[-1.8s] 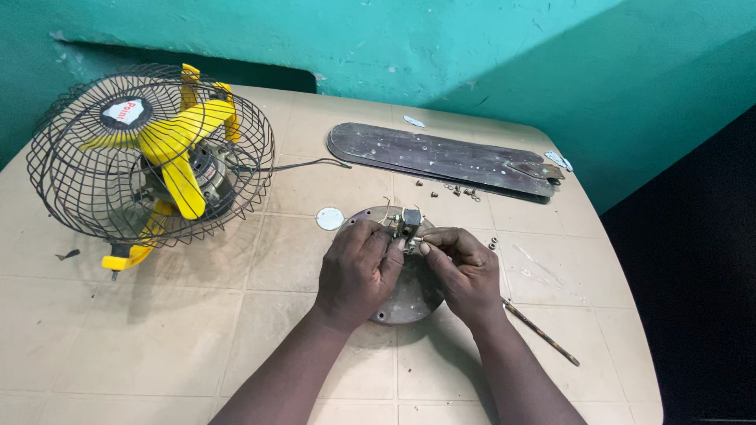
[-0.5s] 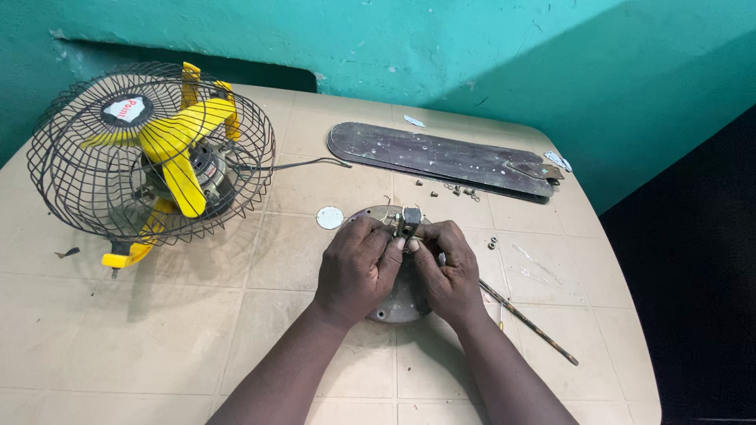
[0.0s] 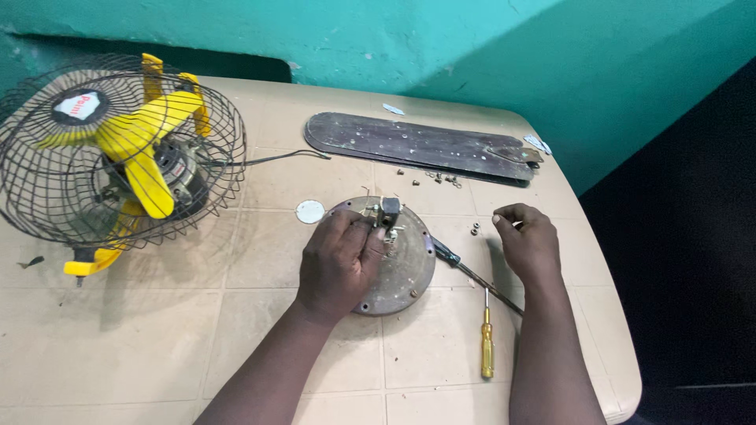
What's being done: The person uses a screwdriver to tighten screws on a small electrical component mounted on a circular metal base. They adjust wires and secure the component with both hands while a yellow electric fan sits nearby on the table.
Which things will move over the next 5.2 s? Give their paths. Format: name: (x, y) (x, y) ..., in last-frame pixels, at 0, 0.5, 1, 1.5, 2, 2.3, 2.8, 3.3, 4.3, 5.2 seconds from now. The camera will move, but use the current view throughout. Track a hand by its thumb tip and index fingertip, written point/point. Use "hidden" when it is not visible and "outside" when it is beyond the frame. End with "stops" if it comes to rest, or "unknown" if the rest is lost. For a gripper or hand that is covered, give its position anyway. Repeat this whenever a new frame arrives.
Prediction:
small metal nut: (476, 226) (482, 227) (410, 231) (400, 232) hidden hidden hidden hidden hidden hidden
right hand: (498, 222)/(500, 219) (486, 229)/(486, 226) (419, 235)/(415, 226) (411, 238)/(404, 227) (410, 237)/(406, 230) (410, 235)/(406, 230) (412, 236)/(409, 228) (413, 235)/(413, 230) (429, 239)/(411, 223) (417, 237)/(404, 224)

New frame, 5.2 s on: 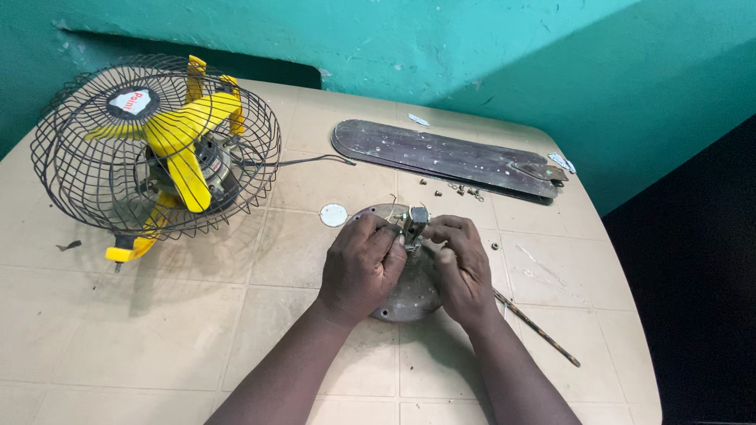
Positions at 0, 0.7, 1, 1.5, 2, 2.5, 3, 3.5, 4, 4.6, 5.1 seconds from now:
small metal nut: (495, 246) (495, 246) (495, 246) (495, 246) (495, 246) (493, 246) (489, 230) (429, 241) hidden hidden hidden
right hand: (439, 247)/(426, 233) (423, 237)/(424, 233) (427, 239)/(427, 232) (420, 238)/(424, 230) (423, 239)/(424, 234) (495, 242)/(503, 237) (486, 235)/(490, 233) (432, 251)/(432, 240) (425, 248)/(425, 234) (429, 247)/(430, 236) (428, 237)/(425, 237)

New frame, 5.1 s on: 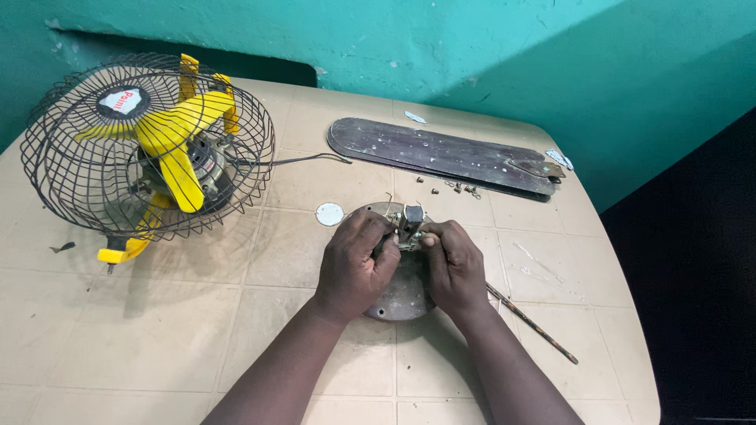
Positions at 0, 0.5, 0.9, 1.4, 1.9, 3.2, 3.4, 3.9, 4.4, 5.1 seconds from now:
yellow-handled screwdriver: (491, 347) (491, 347) (491, 347) (491, 347) (491, 347) (491, 347) (491, 347) (491, 347) (486, 337) (460, 290)
long black-handled screwdriver: (509, 305) (509, 305) (509, 305) (509, 305) (509, 305) (509, 305) (509, 305) (504, 304) (460, 258) (496, 295)
left hand: (392, 242)/(392, 229) (392, 242)/(390, 232) (391, 243)/(391, 230) (392, 242)/(391, 228) (393, 242)/(393, 229) (366, 221)/(375, 215) (348, 211)/(354, 200) (417, 266)/(413, 258) (470, 379)/(488, 374) (479, 333)/(489, 315)
right hand: (426, 234)/(423, 235) (428, 236)/(425, 237) (436, 241)/(428, 233) (449, 237)/(437, 224) (424, 237)/(425, 228) (470, 218)/(473, 230) (471, 242)/(480, 256) (469, 285)/(486, 287) (457, 263)/(469, 265) (486, 261)/(477, 255)

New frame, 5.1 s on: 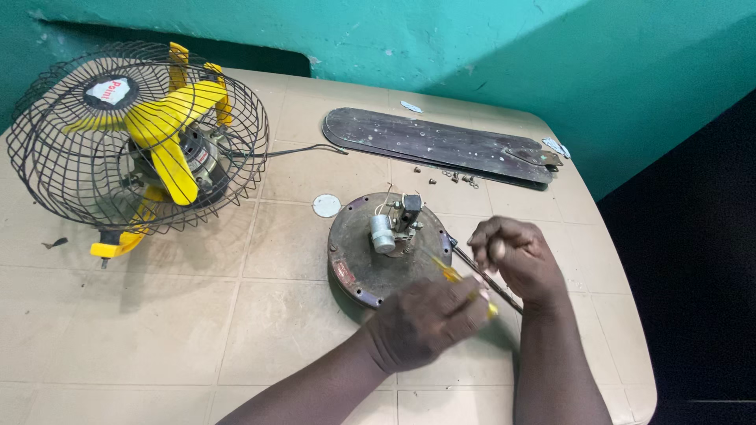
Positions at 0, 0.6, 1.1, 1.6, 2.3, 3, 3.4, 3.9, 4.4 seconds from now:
yellow-handled screwdriver: (456, 279) (483, 222) (458, 229) (444, 240) (438, 240) (468, 247) (453, 247) (446, 287) (446, 287)
long black-handled screwdriver: (491, 283) (491, 283) (491, 283) (491, 283) (491, 283) (491, 283) (474, 262) (455, 238) (592, 224)
left hand: (475, 321)/(485, 302) (405, 245)/(390, 220) (390, 239)/(395, 219) (390, 241)/(394, 219) (392, 240)/(391, 211) (398, 255)/(398, 209) stops
right hand: (482, 249)/(472, 243) (515, 206)/(500, 201) (486, 224)/(487, 196) (452, 238)/(472, 220) (448, 238)/(468, 212) (470, 212)/(478, 202) (449, 241)/(452, 229) (459, 244)/(458, 237) (613, 228)/(621, 202)

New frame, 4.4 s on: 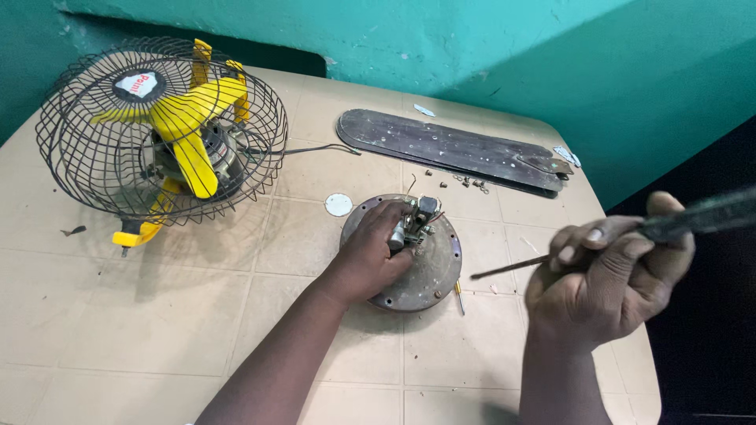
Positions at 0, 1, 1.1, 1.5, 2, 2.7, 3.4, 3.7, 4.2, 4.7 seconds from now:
long black-handled screwdriver: (620, 234) (480, 186) (480, 184) (486, 183) (506, 189) (476, 201) (471, 199) (471, 198) (482, 191) (507, 181)
left hand: (409, 254)/(413, 208) (412, 256)/(410, 202) (414, 258)/(410, 199) (414, 245)/(395, 223) (426, 261)/(416, 248) (418, 267)/(418, 235) (417, 268)/(416, 222) (417, 268)/(416, 227) (418, 267)/(413, 245) (419, 266)/(413, 242)
right hand: (638, 239)/(646, 214) (511, 187)/(504, 158) (510, 189)/(503, 158) (511, 195)/(505, 162) (513, 194)/(505, 161) (493, 209)/(494, 177) (495, 211)/(500, 179) (498, 208)/(501, 178) (509, 201)/(510, 166) (536, 185)/(539, 153)

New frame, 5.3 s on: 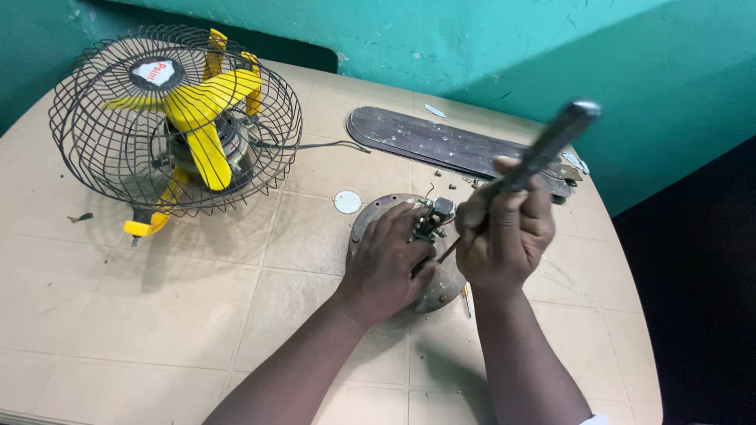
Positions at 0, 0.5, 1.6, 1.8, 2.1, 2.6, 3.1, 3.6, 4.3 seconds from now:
long black-handled screwdriver: (501, 195) (523, 217) (517, 192) (517, 186) (512, 194) (531, 185) (535, 180) (530, 177) (517, 195)
right hand: (517, 191)/(498, 171) (540, 224)/(533, 193) (531, 199)/(497, 195) (514, 201)/(504, 185) (489, 220)/(489, 206) (507, 210)/(492, 200) (519, 201)/(493, 206) (514, 202)/(488, 199) (500, 216)/(479, 213)

